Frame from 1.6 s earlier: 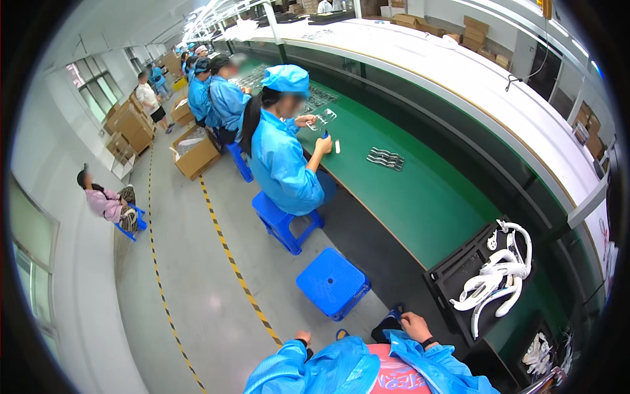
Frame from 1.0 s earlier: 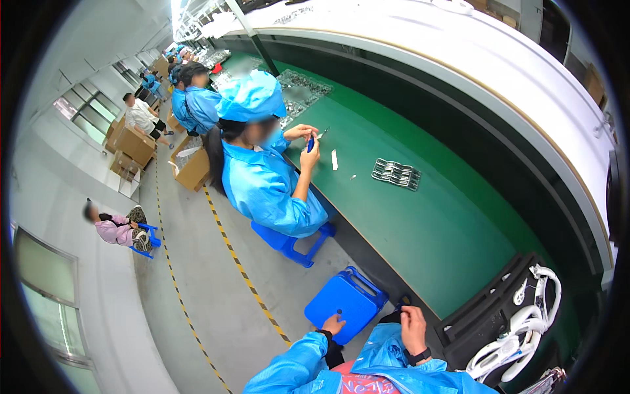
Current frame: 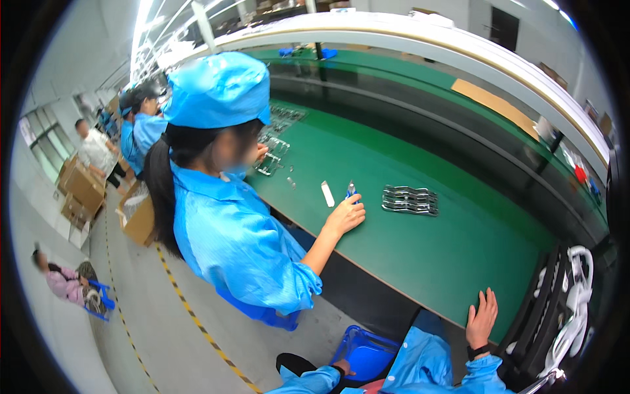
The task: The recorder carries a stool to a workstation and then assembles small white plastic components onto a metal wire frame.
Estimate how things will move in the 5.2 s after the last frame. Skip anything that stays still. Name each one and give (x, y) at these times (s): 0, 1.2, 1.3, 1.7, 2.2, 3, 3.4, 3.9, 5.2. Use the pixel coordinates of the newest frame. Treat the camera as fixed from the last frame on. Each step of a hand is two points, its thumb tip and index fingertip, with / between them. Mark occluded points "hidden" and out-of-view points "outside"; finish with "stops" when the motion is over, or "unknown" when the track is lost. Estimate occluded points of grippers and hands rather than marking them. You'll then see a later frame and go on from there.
blue plastic stool: (366, 356) hidden hidden (374, 325) stops
small silver oblong piece: hidden hidden hidden (362, 217) (362, 217) (362, 217) (362, 217) (362, 218) (394, 239)
left hand: (355, 374)/(345, 363) (444, 311)/(447, 289) (444, 312)/(447, 288) (446, 318)/(447, 293) (446, 324)/(451, 296) (389, 255)/(386, 242) (364, 226)/(357, 217) (358, 225)/(356, 220) (389, 240)/(389, 239)
right hand: (473, 309)/(483, 295) (467, 310)/(473, 298) (468, 309)/(473, 297) (470, 303)/(475, 293) (466, 296)/(471, 287) (453, 262)/(449, 257) (427, 251)/(423, 250) (432, 248)/(428, 247) (399, 235)/(392, 226)

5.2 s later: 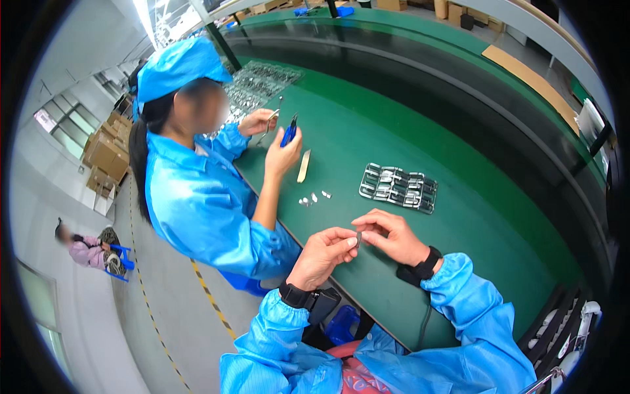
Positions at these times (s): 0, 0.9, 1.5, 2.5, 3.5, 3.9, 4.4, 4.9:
small silver oblong piece: (358, 238) (357, 260) (357, 260) (352, 258) (336, 249) (334, 248) (341, 244) (336, 248)
small silver oblong piece: (326, 194) (326, 194) (326, 194) (329, 191) (346, 241) (341, 244) (338, 240) (336, 236)
left hand: (352, 238)/(355, 236) (353, 262)/(353, 257) (354, 263)/(354, 259) (349, 261)/(353, 256) (346, 244)/(347, 243) (334, 245)/(345, 250) (336, 244)/(345, 242) (324, 249)/(328, 246)
right hand: (367, 234)/(360, 221) (364, 254)/(356, 253) (363, 254)/(355, 255) (335, 191)/(338, 186) (354, 246)/(354, 240) (354, 247)/(352, 241) (369, 229)/(369, 225) (342, 239)/(346, 233)

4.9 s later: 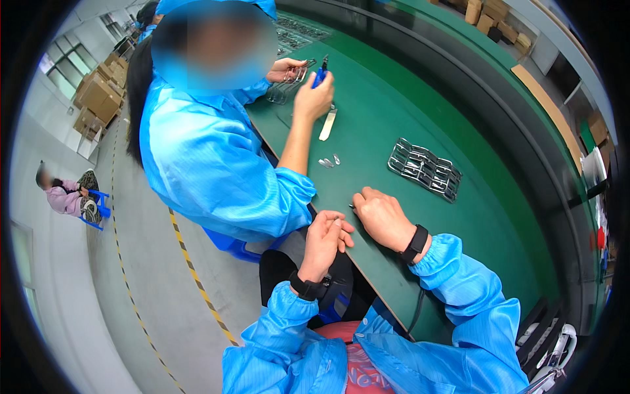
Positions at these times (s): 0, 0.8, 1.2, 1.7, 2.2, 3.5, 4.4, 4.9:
small silver oblong piece: (355, 220) (349, 228) (349, 227) (349, 226) (350, 225) (325, 238) (372, 249) (372, 254)
small silver oblong piece: (352, 207) (368, 223) (369, 230) (367, 228) (380, 205) hidden (376, 188) (376, 188)
blade with cream taped handle: (328, 123) (328, 123) (328, 123) (328, 123) (328, 123) (349, 120) (392, 244) (390, 252)
left hand: (339, 219)/(343, 217) (365, 223)/(363, 225) (363, 227)/(362, 233) (363, 225)/(358, 235) (354, 227)/(367, 224) (320, 242)/(330, 234) (364, 249)/(374, 239) (365, 254)/(372, 244)
right hand: (359, 211)/(364, 205) (379, 231)/(376, 220) (378, 234)/(375, 225) (378, 232)/(371, 223) (385, 204)/(382, 203) (354, 129)/(356, 119) (391, 247)/(389, 239) (385, 255)/(387, 249)

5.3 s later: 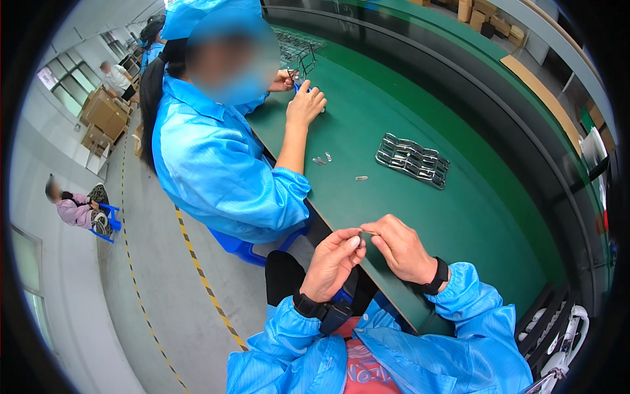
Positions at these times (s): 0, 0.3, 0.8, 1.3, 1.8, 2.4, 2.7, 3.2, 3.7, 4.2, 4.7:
blade with cream taped handle: (371, 233) (370, 240) (365, 244) (375, 227) (368, 244) (366, 245) (367, 245) (377, 238) (371, 245) (381, 227) (372, 245)
right hand: (373, 239)/(369, 229) (370, 244)/(367, 227) (368, 249)/(363, 230) (376, 236)/(374, 216) (366, 251)/(373, 239) (365, 251)/(373, 239) (365, 250)/(374, 238) (372, 244)/(381, 230) (367, 251)/(374, 239) (375, 235)/(384, 225) (369, 251)/(375, 238)

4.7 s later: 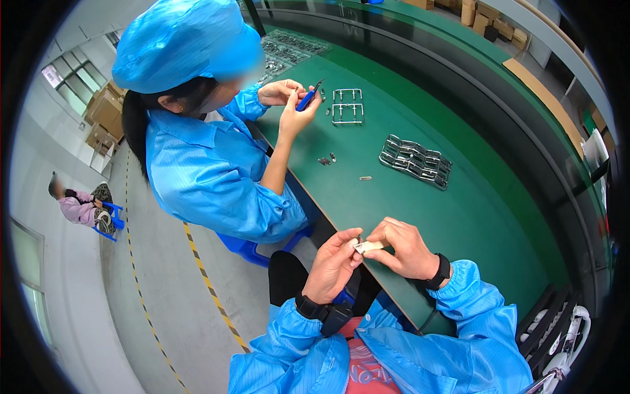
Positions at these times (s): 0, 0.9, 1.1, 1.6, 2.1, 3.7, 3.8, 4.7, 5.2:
small silver oblong piece: (358, 240) (360, 236) (355, 222) (363, 181) (361, 180) (358, 186) stops
blade with cream taped handle: (370, 246) (404, 192) (401, 196) (395, 195) (388, 193) hidden hidden (424, 212) (415, 212)
silver frame with oblong pieces: (415, 162) (415, 162) (415, 162) (415, 162) (415, 162) (413, 213) (413, 213) (399, 194) (390, 201)
left hand: (352, 242)/(359, 230) (355, 236)/(363, 226) (353, 223)/(359, 213) (365, 191)/(367, 183) (362, 187)/(367, 175) (415, 192)/(418, 188) (415, 192)/(418, 188) (408, 220)/(405, 201) (402, 233)/(400, 223)
right hand: (369, 252)/(375, 240) (408, 192)/(406, 195) (408, 193)/(408, 201) (404, 191)/(404, 195) (401, 195)/(402, 195) (432, 184)/(431, 182) (431, 184)/(431, 181) (444, 223)/(446, 209) (415, 235)/(415, 231)

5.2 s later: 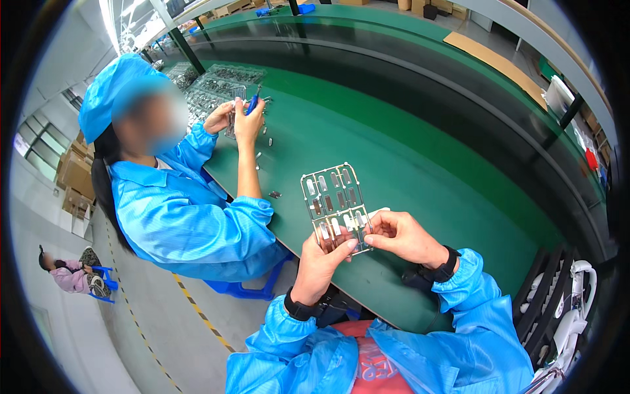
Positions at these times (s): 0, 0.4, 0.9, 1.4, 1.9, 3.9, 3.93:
silver frame with oblong pieces: (337, 210) (332, 204) (327, 207) (323, 203) (322, 201) (341, 209) (338, 208)
left hand: (352, 240)/(349, 230) (348, 239)/(342, 234) (342, 241)/(337, 234) (342, 234)/(337, 228) (341, 232)/(337, 226) (348, 244)/(345, 235) (345, 241)/(342, 233)
right hand: (367, 239)/(367, 234) (359, 235)/(363, 229) (355, 238)/(355, 234) (357, 231)/(358, 219) (356, 224)/(362, 218) (373, 240)/(367, 248) (374, 239)/(368, 247)

